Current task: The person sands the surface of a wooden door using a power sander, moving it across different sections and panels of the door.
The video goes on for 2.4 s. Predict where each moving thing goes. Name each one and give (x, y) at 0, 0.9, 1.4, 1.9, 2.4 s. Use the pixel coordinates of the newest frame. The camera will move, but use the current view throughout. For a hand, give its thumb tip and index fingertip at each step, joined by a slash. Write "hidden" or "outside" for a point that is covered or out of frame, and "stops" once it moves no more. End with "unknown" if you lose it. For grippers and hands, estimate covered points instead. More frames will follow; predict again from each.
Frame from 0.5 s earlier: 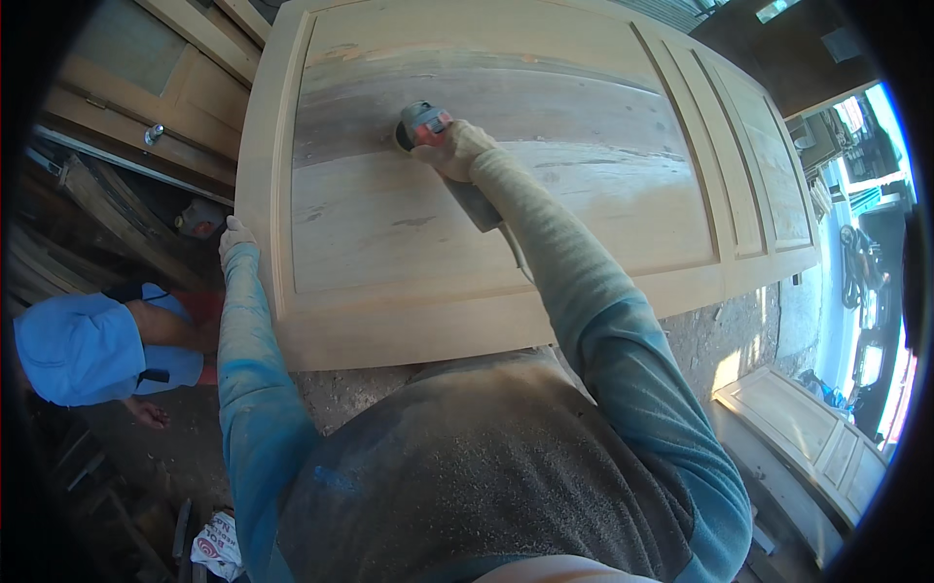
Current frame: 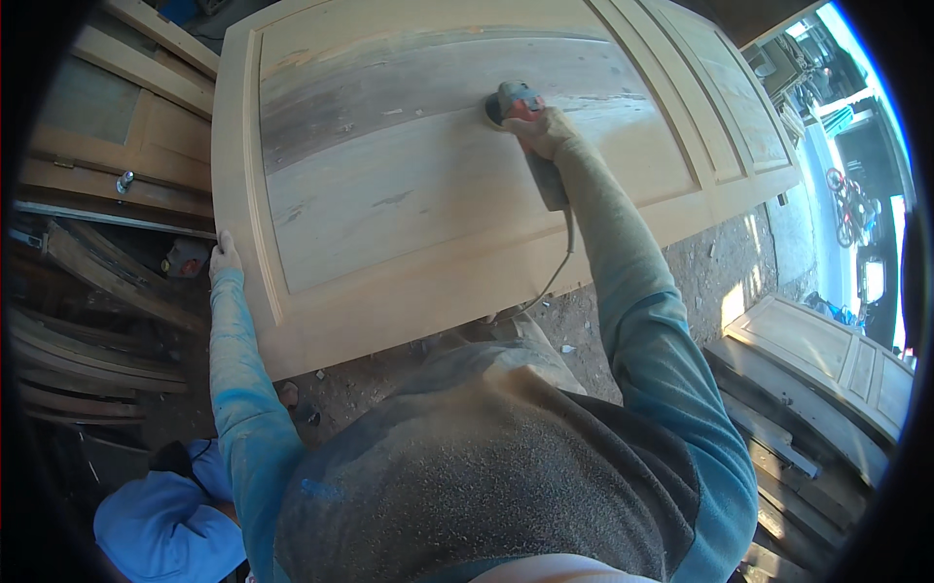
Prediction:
red and gray power sander: (534, 138) (613, 179) (601, 190) (522, 267) (405, 334)
left hand: (221, 232)/(220, 247) (216, 233)/(208, 252) (236, 337)/(251, 341) (337, 443)/(341, 446) (253, 412)/(255, 410)
right hand: (507, 126)/(526, 131) (593, 164)/(605, 172) (583, 180)/(596, 181) (523, 246)/(523, 233) (406, 317)/(413, 312)

